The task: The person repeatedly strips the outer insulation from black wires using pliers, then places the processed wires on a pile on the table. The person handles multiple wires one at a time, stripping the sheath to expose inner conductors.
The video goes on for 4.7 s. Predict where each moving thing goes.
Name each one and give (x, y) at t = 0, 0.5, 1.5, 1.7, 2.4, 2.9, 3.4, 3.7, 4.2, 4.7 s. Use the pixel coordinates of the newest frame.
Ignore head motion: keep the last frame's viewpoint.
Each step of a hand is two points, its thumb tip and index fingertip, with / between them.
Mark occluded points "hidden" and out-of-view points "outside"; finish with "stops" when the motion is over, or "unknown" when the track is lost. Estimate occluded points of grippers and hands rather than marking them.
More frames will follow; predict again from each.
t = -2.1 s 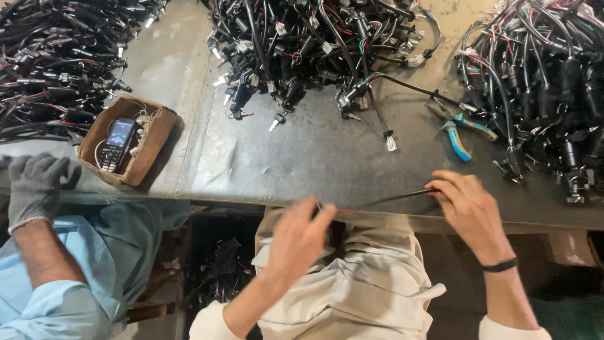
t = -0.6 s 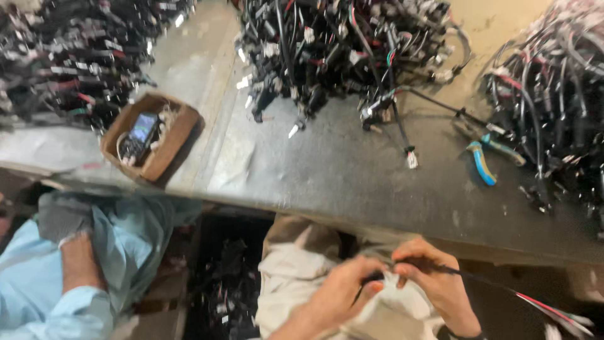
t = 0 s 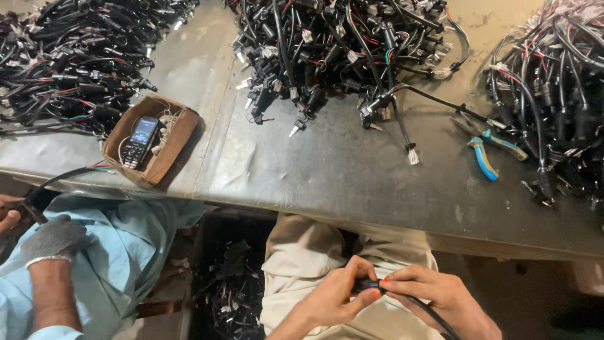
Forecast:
blue and yellow needle-nose pliers: (483, 144) (483, 144) (479, 162) (439, 266) (387, 278) (381, 286) (382, 286) (384, 286) (382, 285) (378, 289)
black cable with key switch: (429, 312) (448, 242) (385, 201) (371, 198) (404, 240) (385, 221) (395, 227) (399, 226) (391, 225) (388, 225)
left hand: (375, 292)/(367, 273) (377, 260)/(380, 247) (347, 260)/(336, 240) (345, 252)/(334, 236) (358, 285)/(355, 268) (357, 271)/(345, 253) (352, 276)/(348, 258) stops
right hand: (395, 300)/(385, 285) (391, 269)/(383, 261) (471, 181)/(492, 173) (434, 274)/(439, 262) (384, 278)/(383, 267) (373, 291)/(379, 279) (374, 290)/(378, 277) (377, 290)/(380, 272) (373, 289)/(377, 275) (370, 292)/(374, 279)

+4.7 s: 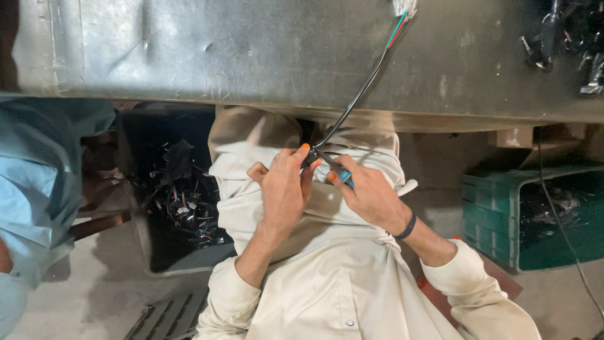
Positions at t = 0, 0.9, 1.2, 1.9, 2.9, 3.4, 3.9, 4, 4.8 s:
blue and yellow needle-nose pliers: (342, 174) (358, 169) (359, 174) hidden (479, 21) stops
black cable with key switch: (356, 101) (391, 135) (377, 133) hidden hidden hidden hidden hidden hidden
black cable with key switch: hidden hidden hidden hidden (386, 89) (330, 89) (289, 102) (299, 106) (409, 148)
left hand: (314, 163)/(306, 147) (333, 197)/(324, 179) (329, 193)/(320, 174) outside (372, 146)/(369, 138) (267, 86)/(283, 61) (327, 131)/(324, 132) (340, 151)/(350, 133) (328, 158)/(328, 136)
right hand: (332, 177)/(337, 163) (349, 174)/(348, 157) (345, 174)/(350, 169) (438, 51)/(483, 11) (412, 83)/(405, 60) (421, 115)/(413, 104) (354, 175)/(357, 173) (354, 166)/(363, 167) (353, 146)/(351, 139)

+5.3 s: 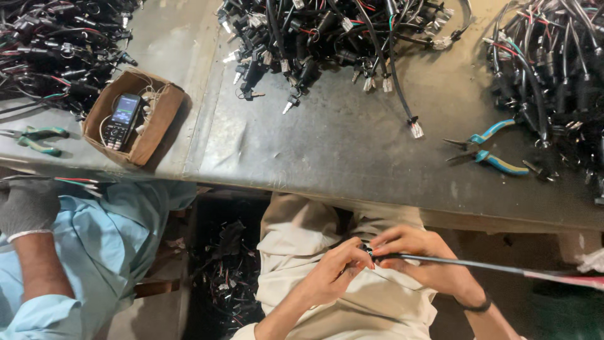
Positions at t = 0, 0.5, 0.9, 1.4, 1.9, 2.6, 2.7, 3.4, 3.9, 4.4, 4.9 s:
blue and yellow needle-nose pliers: (481, 148) (481, 148) (481, 148) (481, 148) (481, 148) (481, 148) (481, 148) (390, 277) (382, 252) (381, 257) (379, 259)
black cable with key switch: (444, 261) (437, 282) (427, 297) (438, 298) (452, 281) (405, 238) (405, 229) (369, 175) (402, 229) (390, 206) (391, 204)
left hand: (364, 266)/(368, 262) (370, 268)/(363, 250) (365, 270)/(359, 254) (363, 270)/(356, 258) (369, 258)/(365, 243) (364, 250)/(369, 223) (361, 243)/(363, 217) (342, 232)/(334, 215) (353, 258)/(349, 243) (354, 250)/(344, 235) (351, 251)/(344, 232)
right hand: (386, 267)/(379, 251) (381, 270)/(380, 258) (381, 276)/(375, 266) (379, 277)/(373, 266) (380, 264)/(374, 250) (380, 253)/(376, 249) (386, 256)/(385, 248) (397, 292)/(392, 273) (384, 257)/(385, 242) (378, 265)/(374, 244) (376, 265)/(376, 247)

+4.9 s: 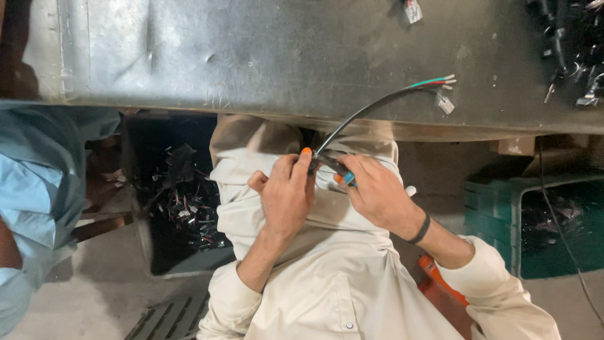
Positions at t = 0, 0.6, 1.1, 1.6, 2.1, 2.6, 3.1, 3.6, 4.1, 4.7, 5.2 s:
blue and yellow needle-nose pliers: (345, 176) (361, 176) (357, 173) (452, 112) (534, 12) stops
black cable with key switch: (361, 112) (422, 166) (365, 112) (447, 37) hidden hidden hidden hidden hidden hidden hidden
black cable with key switch: hidden hidden hidden hidden hidden (280, 128) (317, 130) (380, 146) (416, 155) (414, 158) (421, 175)
left hand: (314, 169)/(306, 149) (337, 199)/(334, 177) (330, 173)/(319, 159) (440, 95)/(422, 42) outside (273, 120)/(296, 127) (325, 176)/(332, 145) (292, 140)/(314, 110) (340, 190)/(328, 163) (330, 190)/(327, 163) (339, 192)/(333, 166)
right hand: (342, 182)/(342, 163) (350, 172)/(352, 159) (351, 179)/(354, 162) (422, 104)/(438, 85) (447, 67)/(466, 56) (307, 201)/(317, 207) (361, 188)/(375, 198) (462, 178)/(473, 169) (358, 171)/(360, 153) (357, 178)/(363, 171) (347, 183)/(349, 177)

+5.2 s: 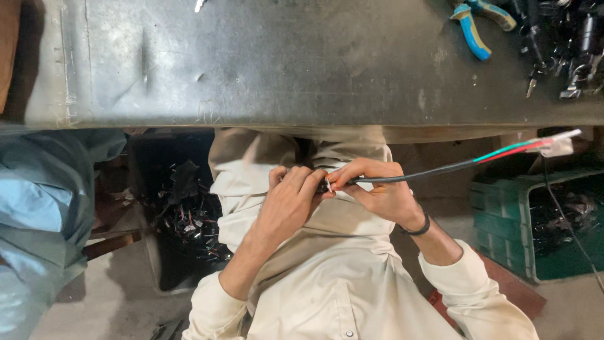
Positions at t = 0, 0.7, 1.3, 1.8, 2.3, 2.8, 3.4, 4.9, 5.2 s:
blue and yellow needle-nose pliers: (470, 11) (470, 11) (470, 11) (470, 11) (470, 11) (470, 11) (371, 180) (439, 31) (439, 31)
black cable with key switch: (411, 176) (399, 147) (412, 199) (406, 244) (404, 154) (371, 137) (336, 113) (388, 184) (384, 186)
left hand: (332, 197)/(324, 172) (319, 209)/(334, 202) (320, 207)/(314, 193) (328, 214)/(319, 199) (344, 191)/(362, 165) (318, 171)/(314, 136) (302, 165)/(293, 147) (333, 209)/(326, 181) (332, 203)/(325, 177)
right hand: (338, 187)/(339, 181) (359, 175)/(349, 167) (366, 204)/(347, 199) (364, 218)/(342, 207) (355, 192)/(352, 185) (352, 181)/(355, 176) (375, 197)/(363, 172) (371, 204)/(347, 190) (364, 201)/(347, 190)

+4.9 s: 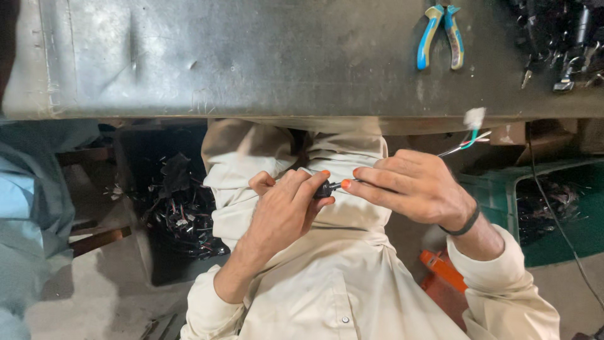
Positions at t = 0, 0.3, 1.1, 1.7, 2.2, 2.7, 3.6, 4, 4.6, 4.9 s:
blue and yellow needle-nose pliers: (441, 19) (441, 19) (336, 180) (330, 174) (325, 181) (344, 185) (432, 54) outside stops
black cable with key switch: (387, 176) (382, 177) (323, 107) (343, 128) (336, 118) (368, 149) hidden hidden hidden hidden
black cable with key switch: hidden hidden hidden hidden hidden hidden hidden hidden (253, 139) (279, 126)
left hand: (330, 201)/(324, 173) (329, 195)/(323, 168) (290, 165)/(281, 146) (300, 182)/(291, 167) (298, 178)/(286, 160) (318, 209)/(310, 189) (456, 9)/outside outside (245, 123)/(257, 127) (317, 186)/(349, 166)
right hand: (371, 196)/(348, 181) (362, 193)/(346, 182) (346, 202)/(331, 178) (325, 180)/(322, 159) (321, 186)/(324, 171) (331, 182)/(334, 172) (407, 68)/(452, 35) (411, 64)/(437, 42) (301, 222)/(304, 219) (342, 192)/(348, 193)

